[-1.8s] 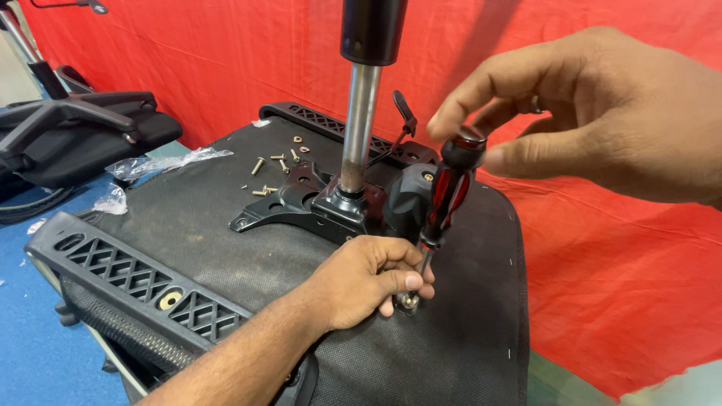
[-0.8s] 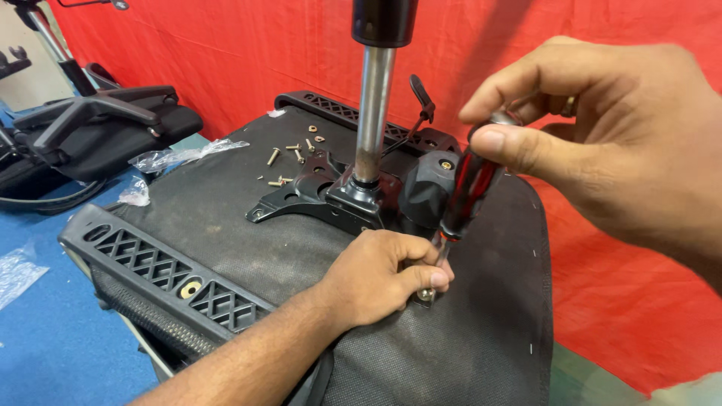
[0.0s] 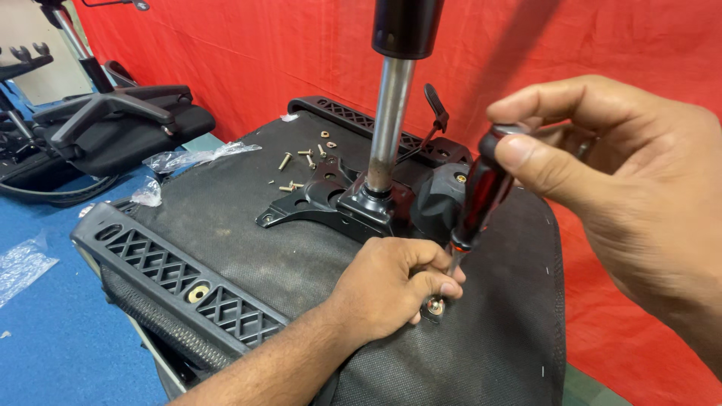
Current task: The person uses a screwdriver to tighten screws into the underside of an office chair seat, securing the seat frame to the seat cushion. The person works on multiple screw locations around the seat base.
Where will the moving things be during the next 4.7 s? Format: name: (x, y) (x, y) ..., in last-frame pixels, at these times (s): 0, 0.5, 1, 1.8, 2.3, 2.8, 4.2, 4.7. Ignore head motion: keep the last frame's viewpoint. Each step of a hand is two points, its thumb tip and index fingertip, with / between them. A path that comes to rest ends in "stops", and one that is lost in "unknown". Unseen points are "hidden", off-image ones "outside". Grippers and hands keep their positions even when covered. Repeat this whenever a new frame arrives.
red and black screwdriver: (469, 220) (486, 217) (491, 219) (470, 217) (469, 218) (479, 216) (474, 221) (496, 212)
left hand: (454, 283)/(458, 282) (456, 288)/(456, 288) (458, 332)/(454, 299) (458, 341)/(433, 302) (440, 313)/(429, 303) (451, 320)/(431, 301) (445, 317)/(431, 318) (444, 312)/(431, 309)
right hand: (512, 146)/(504, 114) (525, 147)/(529, 117) (509, 155)/(526, 118) (505, 178)/(483, 132) (512, 171)/(483, 140) (527, 172)/(508, 127) (496, 164)/(503, 117) (520, 140)/(541, 103)

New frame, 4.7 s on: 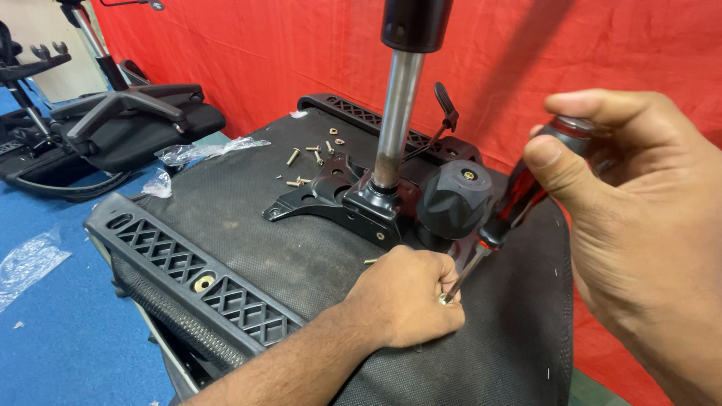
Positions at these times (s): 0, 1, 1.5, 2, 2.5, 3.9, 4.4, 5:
red and black screwdriver: (508, 211) (499, 207) (502, 201) (512, 201) (601, 206) (546, 137) (563, 136) (546, 145)
silver screw with washer: (444, 299) (442, 298) (441, 296) (439, 292) hidden (356, 230) stops
left hand: (453, 311)/(439, 309) (453, 307)/(443, 307) (453, 306)/(438, 301) (454, 300)/(438, 298) (350, 220)/(344, 212) (533, 303)/(524, 280) (514, 303)/(509, 288) (506, 301)/(505, 294)
right hand: (534, 140)/(555, 104) (547, 120)/(542, 110) (556, 108)/(551, 95) (575, 116)/(595, 99) (699, 109)/(689, 91) (566, 116)/(578, 67) (580, 116)/(579, 69) (569, 102)/(564, 85)

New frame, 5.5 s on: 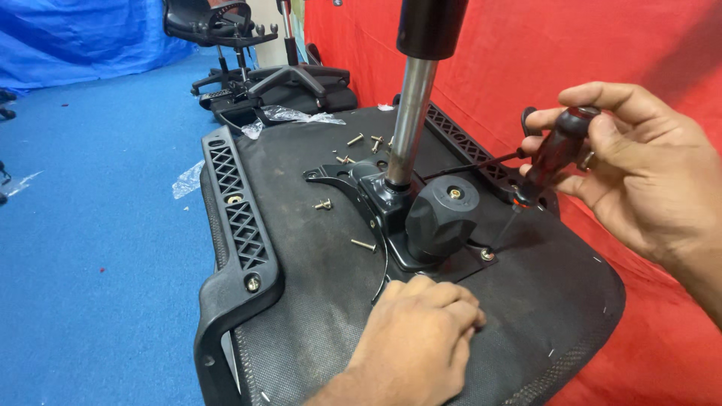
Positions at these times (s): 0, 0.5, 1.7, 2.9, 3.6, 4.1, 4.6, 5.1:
red and black screwdriver: (539, 177) (533, 178) (533, 171) (531, 169) (528, 166) (534, 171) stops
silver screw with washer: (487, 255) (487, 255) (483, 240) hidden hidden hidden hidden (494, 256)
left hand: (465, 338)/(476, 329) (508, 335)/(498, 293) (494, 314)/(484, 275) (495, 303)/(495, 248) (491, 304)/(484, 230) (489, 306)/(486, 231) (478, 308)/(486, 237) (470, 299)/(485, 246)
right hand: (597, 115)/(572, 98) (579, 126)/(560, 100) (569, 114)/(582, 98) (565, 115)/(555, 88) (555, 118)/(558, 96) (577, 117)/(547, 95) (560, 129)/(567, 95) (571, 123)/(558, 104)

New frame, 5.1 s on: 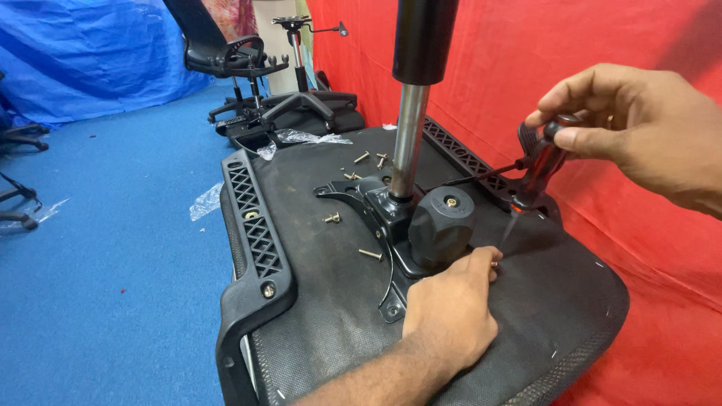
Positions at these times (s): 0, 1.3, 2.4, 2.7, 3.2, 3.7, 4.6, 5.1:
red and black screwdriver: (531, 186) (588, 200) hidden hidden hidden hidden (588, 346) (582, 350)
left hand: (479, 308)/(491, 257) (495, 284)/(489, 265) (507, 291)/(473, 244) (505, 286)/(471, 242) (505, 287)/(491, 258) (493, 295)/(484, 267) (477, 302)/(480, 280) (474, 304)/(478, 280)
right hand: (563, 136)/(549, 119) (625, 127)/(631, 113) (506, 256)/(499, 255) (491, 259)/(510, 262) (479, 253)/(503, 248) (490, 261)/(514, 274) (473, 271)/(486, 263) (481, 266)/(496, 270)

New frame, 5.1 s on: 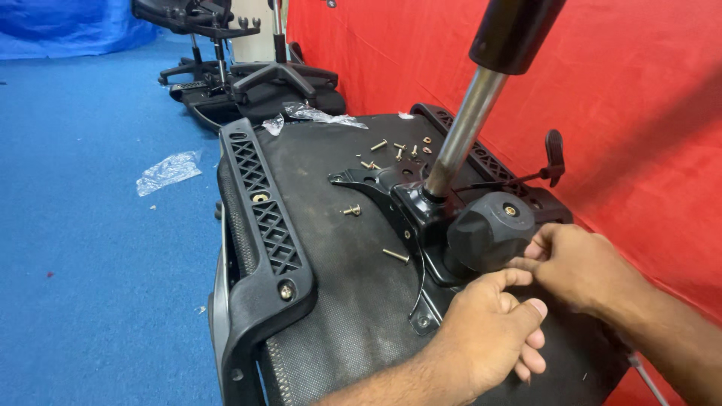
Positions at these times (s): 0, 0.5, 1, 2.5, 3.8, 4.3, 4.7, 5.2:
red and black screwdriver: (626, 353) (638, 364) (619, 346) hidden (621, 349) (611, 350) (617, 359) (616, 359)
right hand: (520, 266)/(533, 271) (517, 273)/(545, 290) (513, 271)/(529, 272) (523, 281)/(542, 282) (517, 275)/(524, 273) (506, 277)/(510, 257) (520, 273)/(519, 261) (519, 272)/(520, 267)

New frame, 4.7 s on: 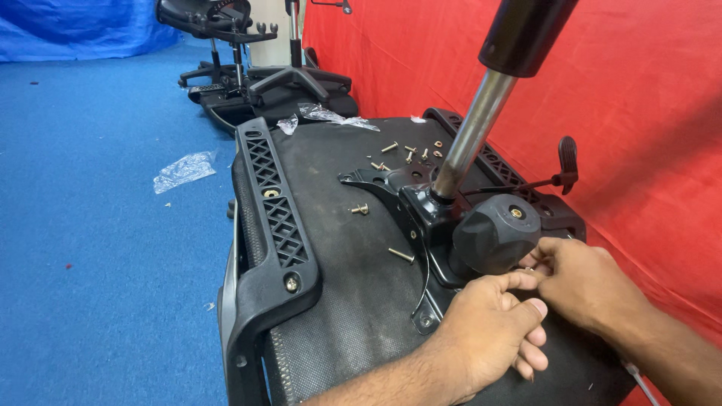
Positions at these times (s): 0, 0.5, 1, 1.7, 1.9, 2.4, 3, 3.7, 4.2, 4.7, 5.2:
red and black screwdriver: (628, 367) (627, 366) (629, 381) (636, 386) (634, 384) (608, 279) (634, 291) hidden hidden hidden hidden
silver screw with washer: (528, 271) (531, 274) (538, 295) (535, 304) (524, 293) hidden hidden hidden hidden hidden hidden
left hand: (540, 308)/(543, 290) (540, 308)/(536, 284) (532, 291)/(540, 307) (524, 300)/(532, 317) (516, 286)/(531, 306) (371, 217)/(353, 240) (375, 211)/(354, 197) (459, 277)/(426, 177) (449, 269)/(408, 188) (440, 256)/(408, 188) (424, 251)/(428, 218)
right hand: (529, 276)/(528, 264) (529, 276)/(529, 271) (550, 294)/(554, 295) (526, 313)/(543, 301) (506, 309)/(526, 292) (573, 165)/(560, 184) (554, 241)/(589, 233) (487, 265)/(521, 284) (477, 256)/(498, 283) (471, 259)/(498, 270) (493, 254)/(519, 234)

